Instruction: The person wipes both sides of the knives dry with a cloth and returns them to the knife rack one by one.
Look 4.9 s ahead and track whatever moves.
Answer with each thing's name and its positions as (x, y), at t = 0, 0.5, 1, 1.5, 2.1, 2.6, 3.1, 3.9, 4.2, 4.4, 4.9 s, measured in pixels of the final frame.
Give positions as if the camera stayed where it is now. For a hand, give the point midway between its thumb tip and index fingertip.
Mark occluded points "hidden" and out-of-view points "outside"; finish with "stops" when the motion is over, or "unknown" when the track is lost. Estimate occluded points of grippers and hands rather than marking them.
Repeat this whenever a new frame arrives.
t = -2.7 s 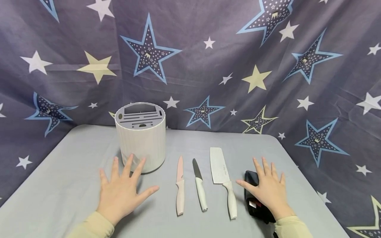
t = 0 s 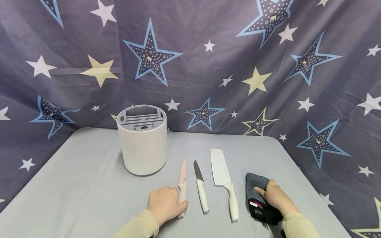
small pink knife: (183, 187) (183, 187) (180, 188) (176, 184) (176, 178) (180, 177) (182, 176) (183, 178) stops
dark gray folded cloth: (261, 196) (261, 196) (260, 197) (259, 195) (252, 183) (233, 179) (217, 178) (201, 177) stops
left hand: (175, 201) (174, 203) (173, 202) (166, 194) (166, 189) (170, 187) (172, 185) (174, 185) stops

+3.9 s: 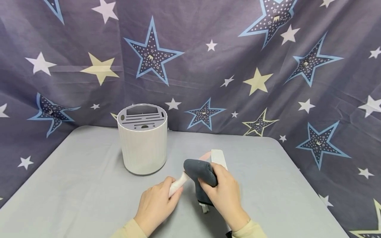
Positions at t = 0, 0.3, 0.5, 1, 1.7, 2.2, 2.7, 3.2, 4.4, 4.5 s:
dark gray folded cloth: (202, 178) (201, 179) (201, 178) (203, 178) (208, 174) (211, 172) (214, 170) stops
right hand: (198, 171) (197, 173) (197, 173) (200, 171) (206, 167) (211, 164) stops

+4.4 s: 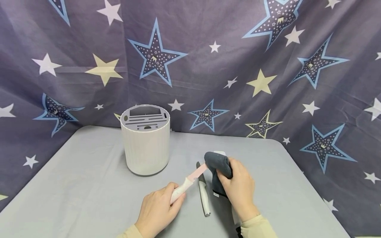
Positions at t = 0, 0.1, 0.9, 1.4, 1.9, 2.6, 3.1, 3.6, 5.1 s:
dark gray folded cloth: (218, 171) (217, 171) (209, 175) (204, 177) (199, 180) (199, 180) (203, 177) (207, 175) (218, 169)
right hand: (217, 164) (216, 165) (205, 170) (200, 174) (196, 178) (196, 176) (200, 171) (205, 168) (217, 160)

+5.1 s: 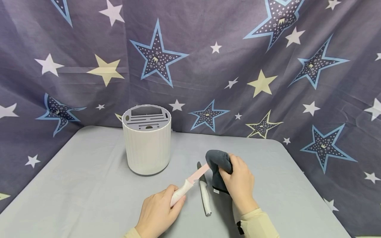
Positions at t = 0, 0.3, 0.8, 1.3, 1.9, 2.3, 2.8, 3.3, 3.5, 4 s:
dark gray folded cloth: (219, 169) (222, 169) (225, 171) (225, 174) (218, 176) (216, 177) (213, 178) (211, 180) (209, 182) (208, 185)
right hand: (218, 160) (222, 160) (227, 159) (225, 160) (219, 160) (218, 159) (215, 159) (210, 162) (209, 164) (205, 168)

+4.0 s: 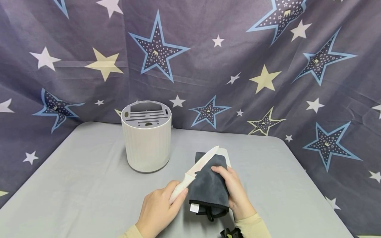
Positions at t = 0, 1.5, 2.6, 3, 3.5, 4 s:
dark gray folded cloth: (210, 184) (207, 191) (214, 185) (216, 183) (218, 180) (222, 178)
right hand: (207, 166) (200, 172) (211, 167) (214, 165) (216, 163) (221, 162)

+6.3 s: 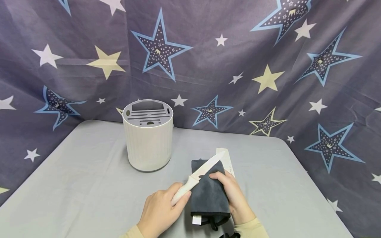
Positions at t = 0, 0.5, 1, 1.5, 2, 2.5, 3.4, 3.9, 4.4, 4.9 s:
small pink knife: (192, 180) (193, 181) (193, 181) (192, 181) (192, 179) (190, 178) (187, 173) (187, 172) (189, 174) (192, 177)
dark gray folded cloth: (210, 190) (209, 193) (208, 192) (207, 189) (205, 187) (202, 192) (195, 201) (194, 202) (197, 200) (201, 195)
left hand: (183, 191) (184, 192) (185, 192) (187, 191) (188, 189) (187, 187) (183, 183) (184, 183) (185, 184) (187, 186)
right hand: (204, 172) (203, 174) (202, 172) (203, 169) (203, 169) (199, 172) (189, 181) (189, 181) (193, 176) (199, 172)

